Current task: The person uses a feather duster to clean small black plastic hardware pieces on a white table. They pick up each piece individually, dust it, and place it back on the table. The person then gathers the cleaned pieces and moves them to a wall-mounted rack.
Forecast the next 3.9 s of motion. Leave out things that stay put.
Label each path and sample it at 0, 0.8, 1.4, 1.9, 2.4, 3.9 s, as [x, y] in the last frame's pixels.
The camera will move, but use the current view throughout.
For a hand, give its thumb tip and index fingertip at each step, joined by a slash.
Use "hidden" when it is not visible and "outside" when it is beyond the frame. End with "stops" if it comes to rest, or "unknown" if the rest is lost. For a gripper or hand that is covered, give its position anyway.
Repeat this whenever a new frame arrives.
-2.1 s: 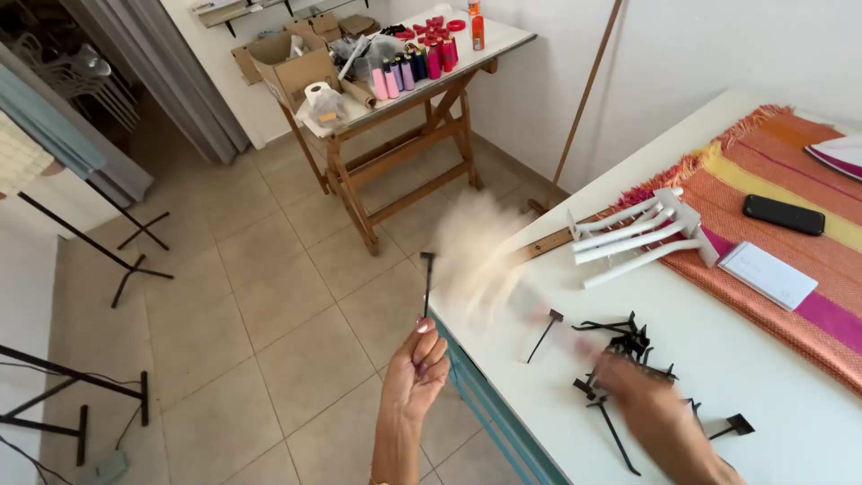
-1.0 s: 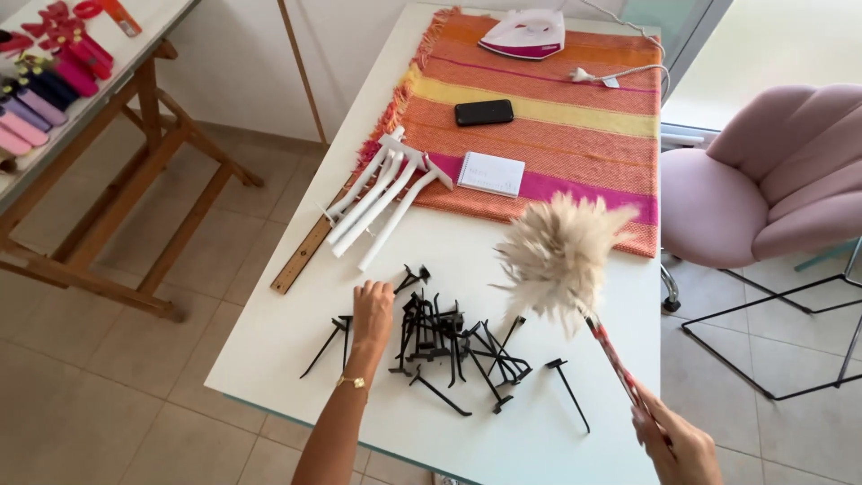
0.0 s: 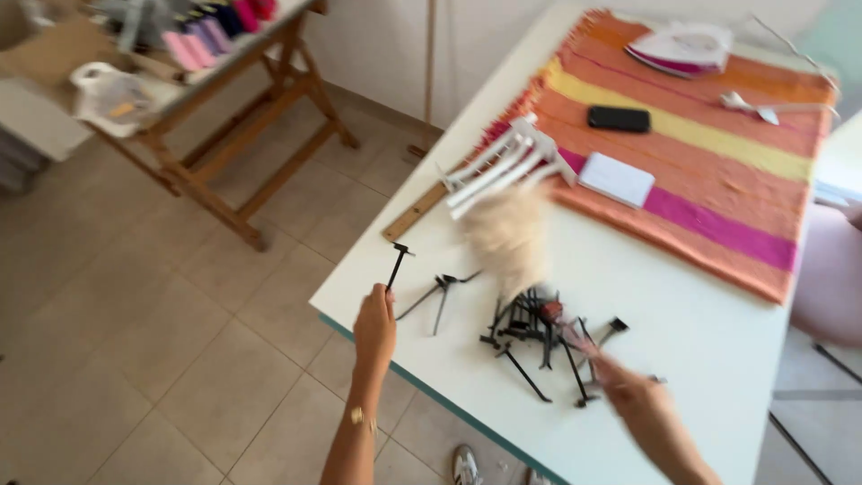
feather duster with red handle: [520, 267] [676, 240] [446, 213] [197, 331] outside [132, 264]
black display hook: [396, 267] [425, 307] stops
black display hook: [466, 279] [491, 239] [331, 314] [150, 454] outside outside
left hand: [390, 295]/[390, 301] [483, 258]/[479, 257] [336, 336]/[341, 371] [175, 471]/[181, 482] outside outside
right hand: [595, 383]/[585, 339] [724, 371]/[721, 342] [539, 334]/[523, 292] [382, 419]/[349, 389] [266, 477]/[197, 456] [306, 435]/[271, 426]

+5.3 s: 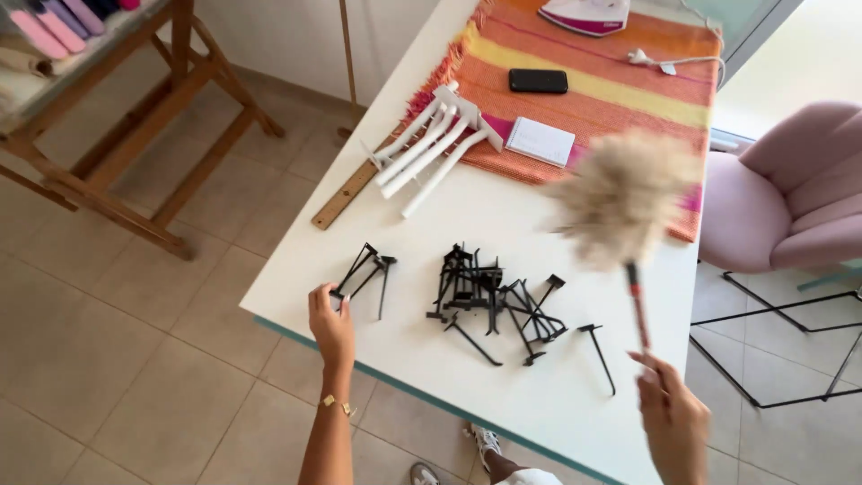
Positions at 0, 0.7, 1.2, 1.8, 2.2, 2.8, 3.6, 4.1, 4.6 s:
feather duster with red handle: [626, 232] [474, 243] [210, 300] [198, 468] [184, 344] [132, 409] [153, 298] [264, 306] [314, 447]
black display hook: [473, 342] [470, 366] [352, 451] outside outside outside outside outside [158, 437]
left hand: [345, 298]/[337, 287] [452, 342]/[447, 335] [364, 471]/[361, 466] outside outside outside outside outside [168, 481]/[172, 469]
right hand: [645, 377]/[634, 357] [514, 368]/[512, 358] [342, 409]/[348, 401] [345, 461]/[334, 460] [346, 411]/[340, 405] [314, 449]/[296, 449] [340, 397]/[321, 374] [360, 444]/[346, 421] [422, 482]/[412, 469]

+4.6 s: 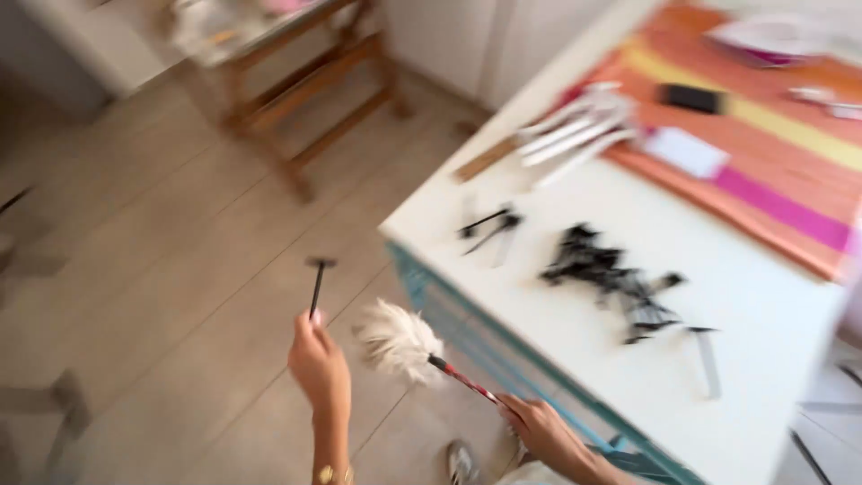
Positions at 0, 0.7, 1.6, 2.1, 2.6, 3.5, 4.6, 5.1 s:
feather duster with red handle: [412, 350] [756, 281] [786, 72] [437, 194] [334, 295] [677, 252] [553, 168] [405, 169]
black display hook: [318, 287] [498, 265] stops
black display hook: hidden hidden [451, 224] [271, 309] [253, 323] [490, 247] hidden hidden
black display hook: hidden hidden hidden hidden hidden hidden [526, 318] [431, 350]
left hand: [314, 323]/[317, 317] [545, 266]/[542, 263] [449, 251]/[444, 262] [270, 342]/[291, 353] [250, 349]/[270, 359] [482, 267]/[479, 273] [540, 320]/[533, 316] [412, 389]/[424, 391]
right hand: [498, 409]/[488, 400] [750, 417]/[750, 396] [739, 254]/[725, 228] [487, 335]/[480, 348] [436, 375]/[424, 367] [674, 394]/[672, 372] [560, 317]/[551, 304] [457, 333]/[451, 310]

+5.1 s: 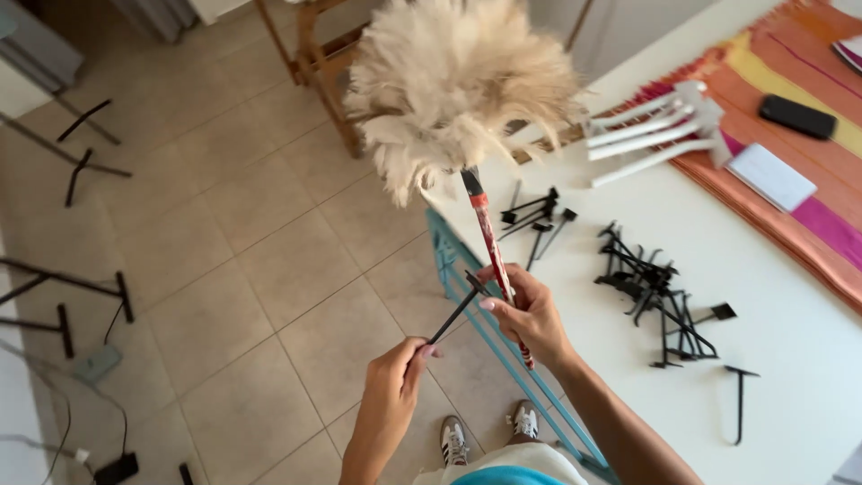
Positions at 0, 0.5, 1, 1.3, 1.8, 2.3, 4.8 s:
feather duster with red handle: [462, 128] [408, 319] [391, 207] [364, 218] [427, 177] [399, 265] [414, 204]
black display hook: [454, 315] [329, 282] [303, 270] [302, 267] [309, 260] [329, 265] hidden
left hand: [429, 349]/[440, 353] [324, 340]/[335, 334] [306, 315]/[321, 322] [308, 309]/[313, 324] [319, 305]/[329, 311] [300, 296]/[309, 283] unknown
right hand: [484, 304]/[481, 280] [516, 365]/[506, 359] [483, 334]/[479, 320] [465, 329]/[454, 307] [511, 309]/[508, 306] [525, 331]/[512, 321] [529, 322]/[509, 318]

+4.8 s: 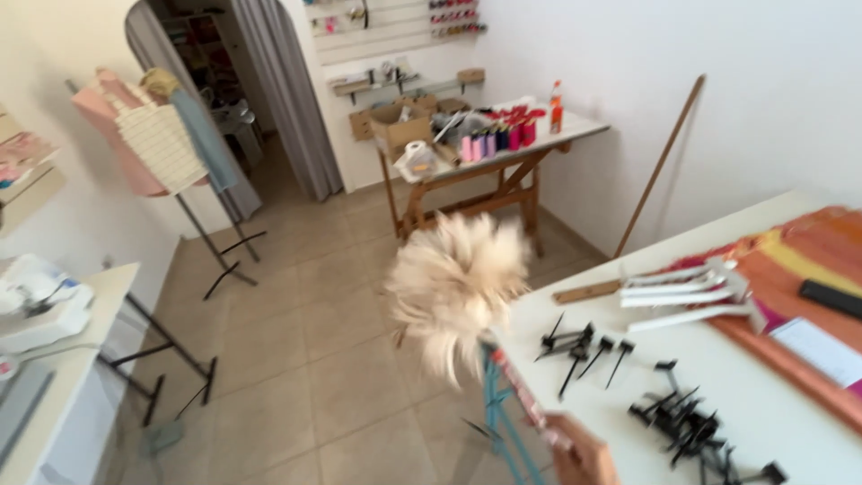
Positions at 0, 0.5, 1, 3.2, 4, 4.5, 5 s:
feather duster with red handle: [466, 310] [442, 350] [418, 389] [471, 373] [354, 420] [348, 375] [394, 315]
black display hook: hidden [295, 442] [350, 437] hidden hidden hidden hidden
black display hook: hidden hidden hidden [425, 299] [281, 346] [309, 339] [321, 365]

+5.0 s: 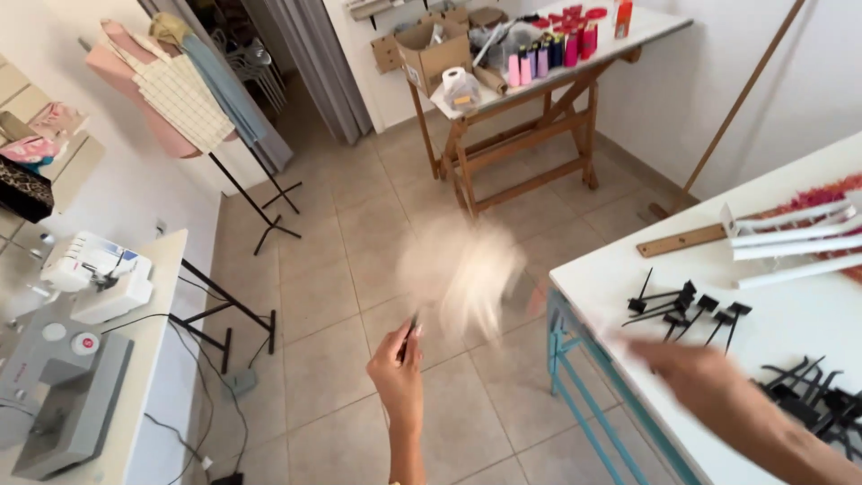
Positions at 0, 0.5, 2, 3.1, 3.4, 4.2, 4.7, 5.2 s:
feather duster with red handle: [482, 280] [523, 237] outside [614, 351] [502, 384] [489, 429] [796, 406] outside
black display hook: [408, 337] [429, 300] hidden hidden hidden hidden hidden hidden
black display hook: hidden hidden hidden [581, 299] [478, 306] [454, 334] [672, 318] hidden
left hand: [409, 346]/[415, 341] [423, 327]/[420, 312] [731, 356]/[730, 348] [568, 314]/[579, 301] [471, 317]/[471, 308] [424, 319]/[440, 331] [656, 347]/[670, 338] [749, 368]/[782, 389]
right hand: [626, 365]/[606, 356] [651, 374]/[636, 347] outside outside/[774, 479] [665, 473]/[650, 452] outside/[616, 476] outside outside

